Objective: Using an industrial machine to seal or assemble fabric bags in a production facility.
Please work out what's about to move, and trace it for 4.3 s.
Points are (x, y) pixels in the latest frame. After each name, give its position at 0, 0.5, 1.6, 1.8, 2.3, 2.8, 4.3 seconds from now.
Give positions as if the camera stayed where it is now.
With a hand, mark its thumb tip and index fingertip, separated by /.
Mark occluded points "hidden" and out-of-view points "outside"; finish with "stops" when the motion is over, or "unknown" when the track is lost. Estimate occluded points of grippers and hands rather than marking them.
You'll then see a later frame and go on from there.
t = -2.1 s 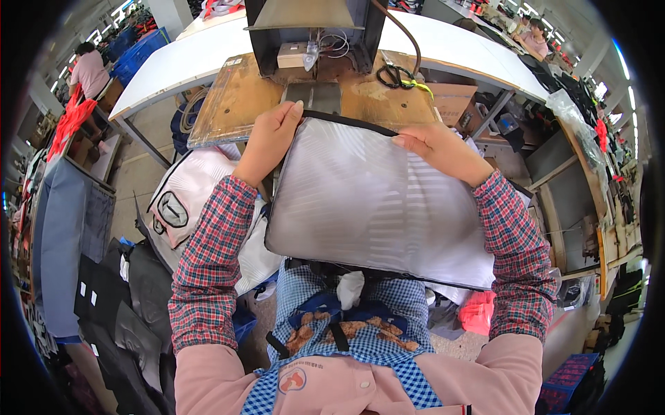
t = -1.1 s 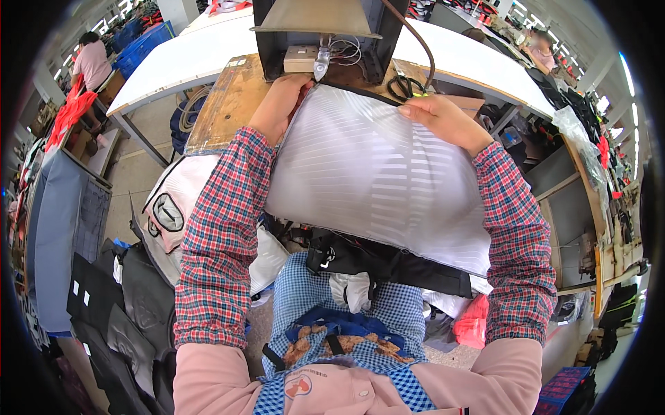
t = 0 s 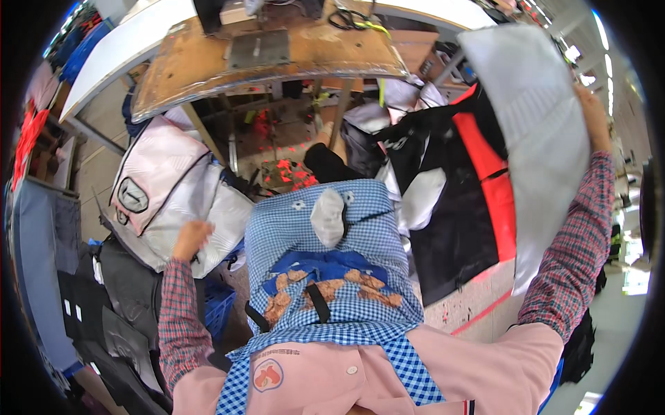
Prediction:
pink and white fabric bag with black trim: (504, 161) (449, 136) (421, 154) stops
pink and white fabric bag with black trim: (164, 187) (164, 187) (164, 187) (162, 187) (152, 178) (117, 315) (235, 296)
left hand: (210, 224)/(208, 234) (226, 249)/(220, 254) (185, 215)/(171, 216) (150, 230)/(138, 238) (127, 205)/(129, 217) (96, 384)/(87, 380) (216, 209)/(216, 215)
right hand: (576, 84)/(573, 81) (511, 102)/(509, 101) (446, 237)/(448, 238) (443, 234)/(444, 236) (430, 207)/(433, 207) (255, 189)/(255, 191) (257, 327)/(283, 289)

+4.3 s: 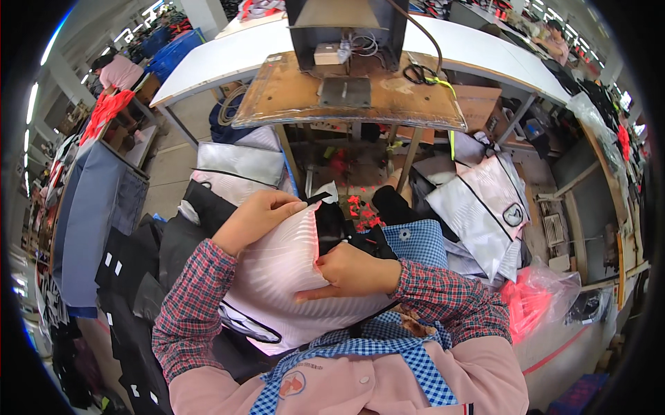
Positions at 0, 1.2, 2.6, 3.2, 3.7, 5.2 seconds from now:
pink and white fabric bag with black trim: (291, 280) (317, 163) (326, 156) (298, 168) (241, 247) (316, 183)
left hand: (297, 206)/(294, 213) (322, 86)/(316, 93) (323, 67)/(316, 72) (278, 91)/(275, 98) unknown
right hand: (303, 303)/(335, 280) (348, 80)/(353, 90) (348, 65)/(350, 71) (348, 114)/(344, 105) (265, 195)/(276, 181) (342, 94)/(343, 102)

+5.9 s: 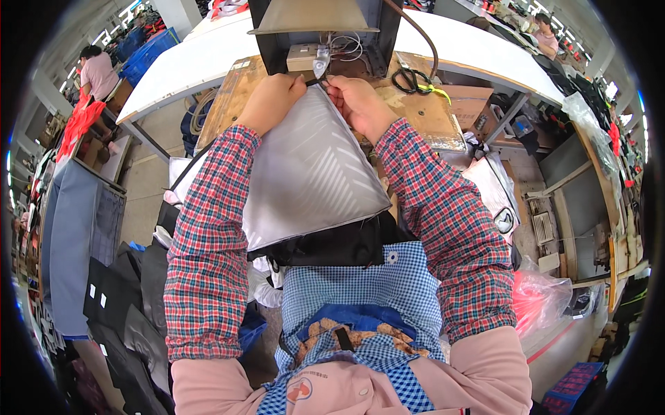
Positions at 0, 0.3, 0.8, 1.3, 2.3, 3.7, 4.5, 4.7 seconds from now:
pink and white fabric bag with black trim: (310, 176) (311, 175) (298, 185) (281, 304) (370, 298) (383, 250) (382, 220) (383, 219)
left hand: (303, 81)/(294, 90) (305, 77)/(297, 85) (284, 86)/(276, 98) (104, 307)/(128, 277) (267, 196)/(272, 189) (302, 99)/(305, 107) (302, 75)/(309, 81) (303, 73)/(310, 79)
right hand: (328, 77)/(324, 86) (330, 74)/(327, 81) (375, 66)/(369, 77) (354, 240)/(352, 226) (464, 243)/(456, 224) (376, 127)/(399, 141) (372, 100)/(384, 104) (373, 99)/(387, 106)

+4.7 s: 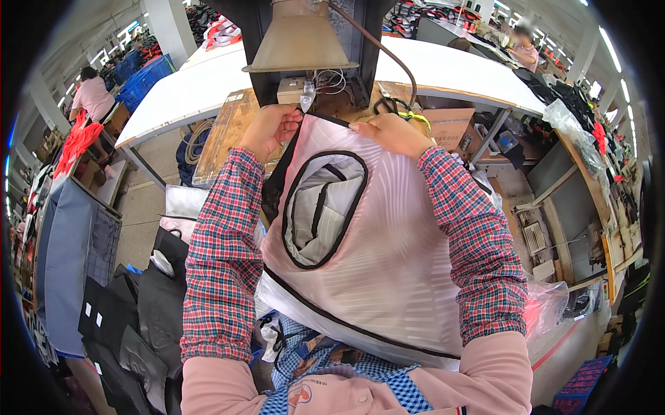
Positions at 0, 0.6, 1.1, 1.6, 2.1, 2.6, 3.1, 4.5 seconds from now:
pink and white fabric bag with black trim: (369, 239) (378, 247) (385, 317) (379, 297) (373, 250) (372, 208) (371, 190) (373, 191)
left hand: (292, 106)/(298, 111) (266, 119)/(265, 107) (311, 316)/(332, 313) (348, 265)/(362, 259) (297, 169)/(308, 166) (298, 127)/(295, 135) (297, 110)/(295, 113) (244, 114)/(246, 121)
right hand: (355, 128)/(369, 134) (372, 139)/(374, 139) (362, 240)/(369, 225) (395, 275)/(404, 253) (391, 194)/(400, 193) (376, 147)/(380, 147) (369, 126)/(374, 127) (382, 123)/(386, 125)

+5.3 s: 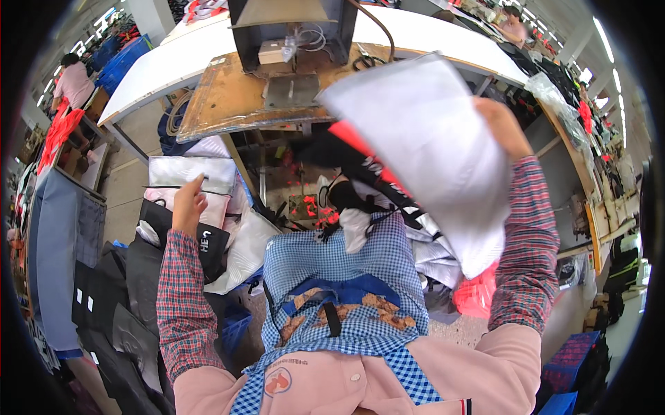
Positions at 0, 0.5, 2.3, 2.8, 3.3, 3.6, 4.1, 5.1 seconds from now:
pink and white fabric bag with black trim: (426, 156) (561, 151) (438, 181) stops
pink and white fabric bag with black trim: (189, 205) (189, 205) (182, 208) (141, 296) (220, 301) (221, 301) (263, 312) (250, 225)
left hand: (199, 176)/(198, 183) (241, 264)/(241, 266) (167, 209)/(161, 207) (239, 293)/(233, 295) (220, 272)/(217, 262) (235, 227)/(231, 218) (266, 232)/(263, 233) (251, 103)/(240, 108)
right hand: (477, 106)/(466, 107) (619, 105)/(620, 94) (435, 227)/(435, 225) (278, 224)/(265, 258) (257, 280)/(258, 277) (289, 377)/(275, 382) (322, 341)/(294, 339) (287, 90)/(284, 90)

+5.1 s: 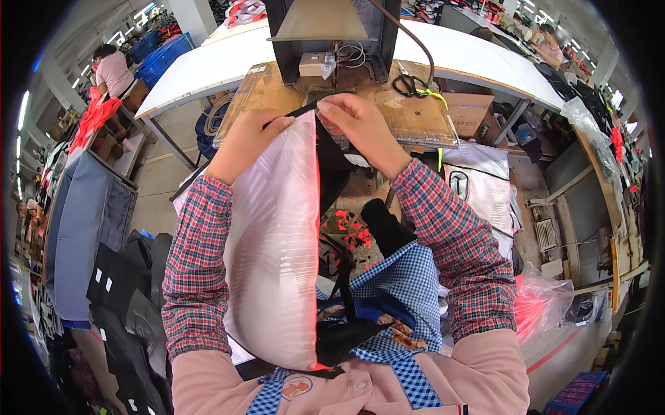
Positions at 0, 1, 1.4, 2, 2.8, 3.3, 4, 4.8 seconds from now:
pink and white fabric bag with black trim: (279, 239) (298, 206) (300, 201) (269, 213) (247, 294) (253, 303) (223, 295) (206, 280)
left hand: (288, 120)/(277, 124) (305, 92)/(300, 95) (304, 90)/(300, 92) (257, 95)/(259, 100) (263, 196)/(265, 199) (229, 293)/(240, 274) (207, 333)/(203, 330) (124, 201)/(121, 211)
right hand: (325, 110)/(322, 108) (332, 82)/(332, 87) (331, 80)/(331, 85) (351, 93)/(351, 95) (320, 325)/(263, 347) (292, 247)/(284, 239) (258, 191)/(240, 184) (287, 222)/(271, 218)

